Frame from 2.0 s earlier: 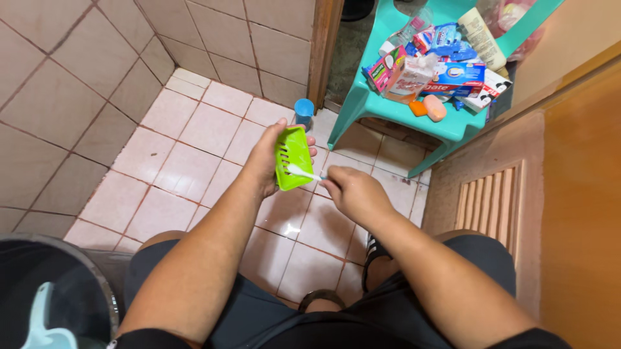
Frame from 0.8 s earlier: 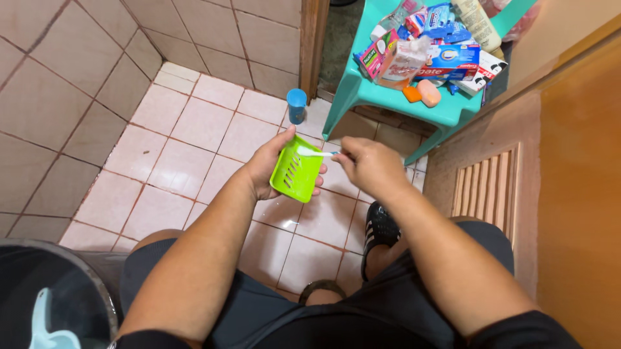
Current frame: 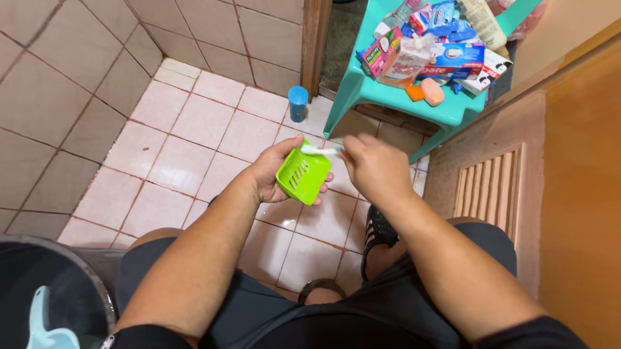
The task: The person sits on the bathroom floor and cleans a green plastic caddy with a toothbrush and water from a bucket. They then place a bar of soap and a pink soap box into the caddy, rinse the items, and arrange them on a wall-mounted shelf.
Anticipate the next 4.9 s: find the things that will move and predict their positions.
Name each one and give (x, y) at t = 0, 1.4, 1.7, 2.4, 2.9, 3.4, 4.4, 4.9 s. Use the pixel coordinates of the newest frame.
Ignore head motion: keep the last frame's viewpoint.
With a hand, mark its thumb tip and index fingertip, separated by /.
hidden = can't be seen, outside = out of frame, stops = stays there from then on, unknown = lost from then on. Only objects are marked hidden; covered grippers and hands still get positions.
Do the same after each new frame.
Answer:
green plastic soap caddy: (304, 173) (300, 150) (296, 144) (301, 146) (299, 144) (299, 141) (296, 139) (283, 120)
white and teal toothbrush: (329, 151) (340, 146) (326, 160) (325, 145) (336, 139) (342, 132) (332, 156) (321, 158)
left hand: (298, 134)/(328, 157) (295, 121)/(310, 133) (287, 118)/(286, 115) (290, 127)/(285, 126) (320, 150)/(303, 138) (295, 123)/(284, 121) (292, 119)/(284, 116) (265, 107)/(278, 90)
right hand: (339, 153)/(351, 153) (352, 151)/(364, 150) (337, 183)/(340, 187) (330, 167)/(333, 170) (348, 153)/(348, 152) (347, 156)/(347, 160) (336, 168)/(337, 172) (330, 181)/(331, 184)

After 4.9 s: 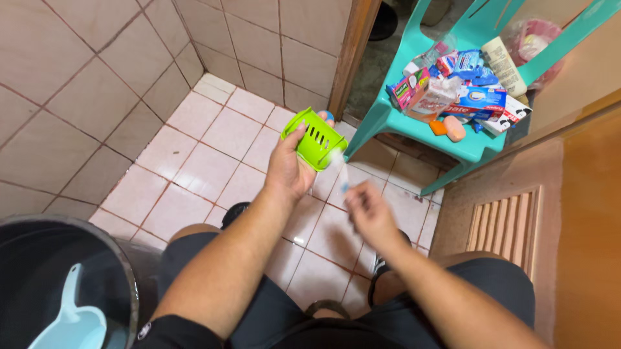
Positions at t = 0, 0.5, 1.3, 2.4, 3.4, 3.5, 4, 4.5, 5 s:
green plastic soap caddy: (315, 139) (318, 138) (317, 145) (316, 139) (327, 150) (328, 153) (324, 154) (322, 154) (336, 162)
white and teal toothbrush: (343, 177) (342, 176) (351, 175) (354, 169) (353, 179) (341, 183) (370, 177) (362, 168) (354, 164)
left hand: (302, 125)/(314, 112) (307, 128)/(310, 111) (297, 132)/(314, 121) (317, 134)/(310, 126) (319, 136)/(315, 133) (323, 139)/(319, 135) (311, 134)/(311, 134) (301, 136)/(317, 137) (328, 150)/(326, 141)
right hand: (350, 200)/(350, 203) (348, 189)/(352, 185) (362, 185)/(363, 182) (366, 182)/(367, 178) (359, 189)/(361, 186) (356, 188)/(364, 186) (374, 184)/(380, 182) (369, 179)/(376, 179) (366, 171)/(374, 171)

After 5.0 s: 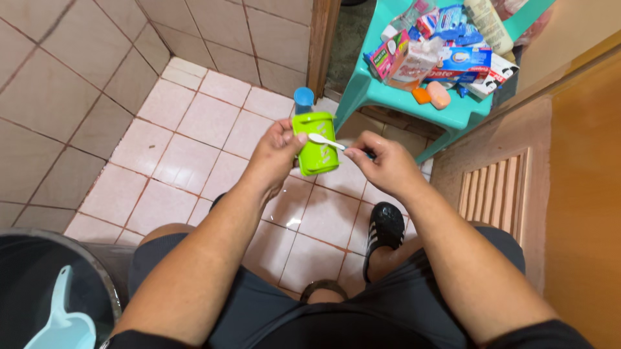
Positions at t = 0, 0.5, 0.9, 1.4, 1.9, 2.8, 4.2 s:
green plastic soap caddy: (316, 143) (315, 150) (327, 129) (337, 136) (312, 132) (312, 126) (320, 129)
white and teal toothbrush: (336, 144) (342, 140) (372, 121) (365, 126) (345, 138) (330, 152) (355, 131)
left hand: (306, 131)/(304, 121) (314, 143)/(311, 131) (311, 146)/(309, 138) (328, 172)/(313, 153) (296, 142)/(294, 120) (295, 136)/(290, 130) (304, 140)/(298, 136)
right hand: (348, 151)/(357, 150) (357, 147)/(365, 144) (380, 136)/(377, 144) (357, 144)/(356, 138) (361, 151)/(361, 138) (346, 171)/(341, 159) (332, 153)/(338, 152)

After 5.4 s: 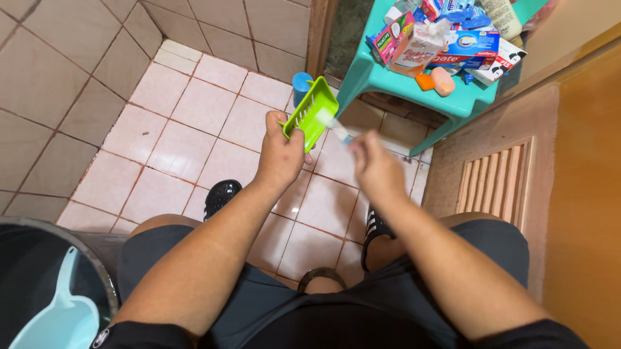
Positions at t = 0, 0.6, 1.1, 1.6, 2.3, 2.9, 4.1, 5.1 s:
green plastic soap caddy: (311, 114) (309, 114) (308, 119) (306, 120) (314, 116) (311, 119) (314, 127) (175, 168)
white and teal toothbrush: (340, 131) (334, 132) (338, 122) (336, 125) (317, 156) (313, 159) (317, 156) (184, 124)
left hand: (297, 130)/(288, 123) (291, 126)/(284, 117) (290, 128)/(283, 116) (289, 127)/(286, 122) (281, 119)/(290, 122) (251, 112)/(307, 100) (283, 108)/(299, 115) (141, 171)/(135, 158)
right hand: (352, 151)/(356, 146) (350, 146)/(348, 141) (349, 138)/(350, 130) (348, 145)/(350, 137) (323, 174)/(328, 173) (319, 175)/(323, 177) (327, 168)/(336, 165) (191, 158)/(189, 154)

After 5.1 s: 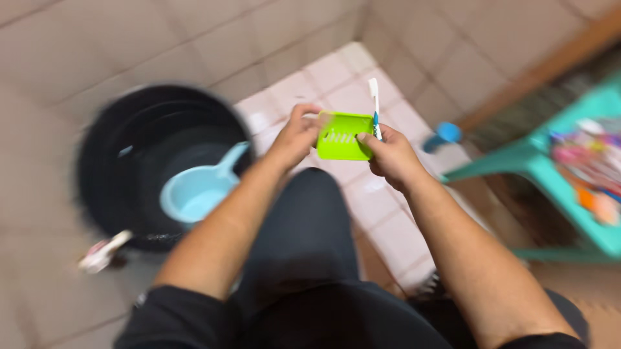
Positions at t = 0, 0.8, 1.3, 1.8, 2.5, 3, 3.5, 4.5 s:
green plastic soap caddy: (344, 137) (255, 128) (264, 128) (347, 103) (368, 121) (279, 127) (311, 130) (403, 171)
white and teal toothbrush: (376, 111) (283, 110) (293, 107) (386, 100) (400, 117) (308, 103) (344, 116) (426, 154)
light blue water dipper: (196, 193) (160, 200) (174, 133) (300, 37) (344, 56) (171, 139) (166, 81) (431, 76)
left hand: (320, 125)/(319, 114) (209, 171)/(218, 177) (215, 166)/(211, 168) (296, 112)/(293, 105) (326, 121)/(324, 116) (211, 180)/(204, 180) (214, 133)/(213, 134) (423, 142)/(421, 141)
right hand: (363, 136)/(359, 133) (264, 131)/(268, 130) (274, 124)/(281, 128) (360, 109)/(360, 112) (377, 127)/(381, 128) (289, 127)/(296, 124) (322, 129)/(326, 130) (410, 162)/(405, 164)

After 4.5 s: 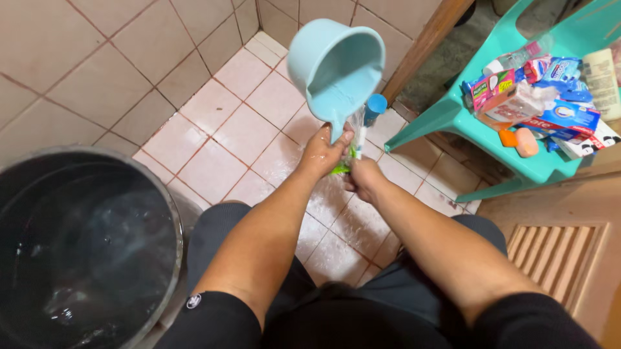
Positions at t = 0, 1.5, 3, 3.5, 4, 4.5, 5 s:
green plastic soap caddy: (343, 165) (215, 164) (217, 150) (249, 126) (286, 146) (296, 164) (285, 161)
white and teal toothbrush: (360, 142) (228, 125) (252, 119) (279, 97) (310, 116) (293, 146) (280, 129)
light blue water dipper: (336, 71) (126, 188) (75, 161) (178, 99) (227, 113) (228, 109) (157, 102)
left hand: (352, 134)/(351, 132) (174, 205)/(168, 216) (107, 182)/(125, 194) (185, 143)/(177, 149) (232, 150)/(216, 150) (231, 151)/(217, 151) (172, 159)/(164, 160)
right hand: (347, 154)/(343, 157) (220, 157)/(230, 148) (231, 137)/(236, 141) (261, 117)/(256, 110) (297, 138)/(300, 133) (303, 168)/(301, 154) (287, 154)/(290, 141)

